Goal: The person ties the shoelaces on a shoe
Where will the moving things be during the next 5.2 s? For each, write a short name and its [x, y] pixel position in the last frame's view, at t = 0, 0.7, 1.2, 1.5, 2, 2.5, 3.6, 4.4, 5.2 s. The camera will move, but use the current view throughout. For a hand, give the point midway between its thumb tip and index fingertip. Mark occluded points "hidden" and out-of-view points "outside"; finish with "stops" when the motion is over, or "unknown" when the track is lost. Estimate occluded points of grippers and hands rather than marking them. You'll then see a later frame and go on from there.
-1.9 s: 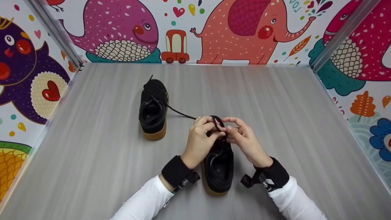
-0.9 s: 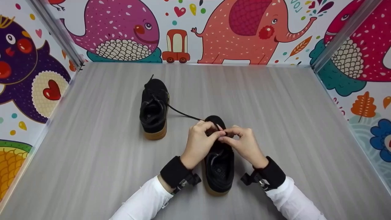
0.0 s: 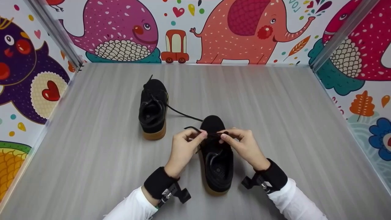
left hand: [206, 137] [197, 146] [199, 146] [206, 143] [211, 142] [213, 139] [218, 133] [221, 134] [223, 138]

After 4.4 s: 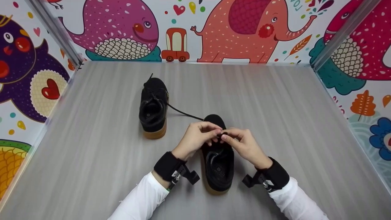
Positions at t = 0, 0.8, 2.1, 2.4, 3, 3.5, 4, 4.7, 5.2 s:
left hand: [221, 133] [224, 137] [223, 140] [223, 140] [224, 141] [226, 140] [222, 140] [213, 142] [207, 143]
right hand: [220, 140] [219, 139] [227, 138] [225, 142] [224, 144] [223, 144] [225, 144] [233, 143] [238, 145]

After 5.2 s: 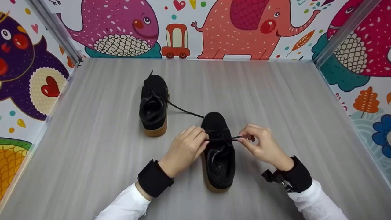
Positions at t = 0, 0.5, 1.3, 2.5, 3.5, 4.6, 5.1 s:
black lace-up shoe with tan sole: [219, 152] [218, 152] [218, 152] [217, 152] [224, 146] [268, 102] [280, 99]
left hand: [208, 141] [204, 146] [200, 147] [204, 155] [215, 153] [256, 128] [269, 125]
right hand: [239, 143] [243, 146] [242, 148] [231, 151] [236, 145] [282, 108] [293, 100]

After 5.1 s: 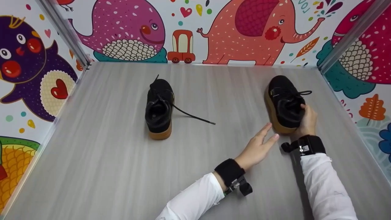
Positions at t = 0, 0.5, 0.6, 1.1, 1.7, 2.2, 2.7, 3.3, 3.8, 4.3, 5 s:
black lace-up shoe with tan sole: [159, 109] [159, 109] [159, 109] [159, 109] [159, 109] [159, 109] [159, 109] [159, 109] [161, 110] [168, 112] [197, 122]
left hand: [273, 131] [261, 124] [257, 124] [254, 125] [226, 118] [160, 98] [139, 102] [146, 108] [151, 111] [159, 113] [186, 121]
right hand: [297, 106] [300, 105] [300, 105] [302, 102] [295, 97] [262, 104] [211, 117] [176, 125] [168, 123] [177, 126] [209, 138]

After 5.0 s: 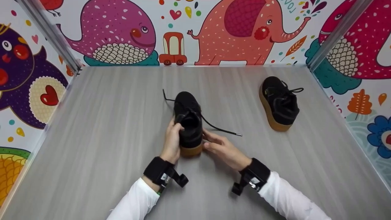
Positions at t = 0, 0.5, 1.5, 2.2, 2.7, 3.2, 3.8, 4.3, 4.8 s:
black lace-up shoe with tan sole: [189, 123] [204, 134] [209, 149] stops
left hand: [179, 123] [195, 133] [200, 150] [200, 150] [202, 138] [211, 137] [210, 131] [213, 119] [223, 113]
right hand: [202, 139] [221, 151] [229, 171] [228, 169] [225, 152] [219, 135] [214, 127] [212, 129] [213, 132]

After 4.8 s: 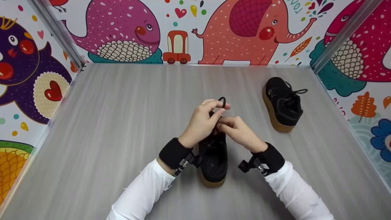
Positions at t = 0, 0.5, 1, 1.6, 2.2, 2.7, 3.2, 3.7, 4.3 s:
left hand: [227, 112] [239, 108] [237, 116] [227, 112] [222, 124] [221, 126] [212, 110] [201, 106] [188, 119]

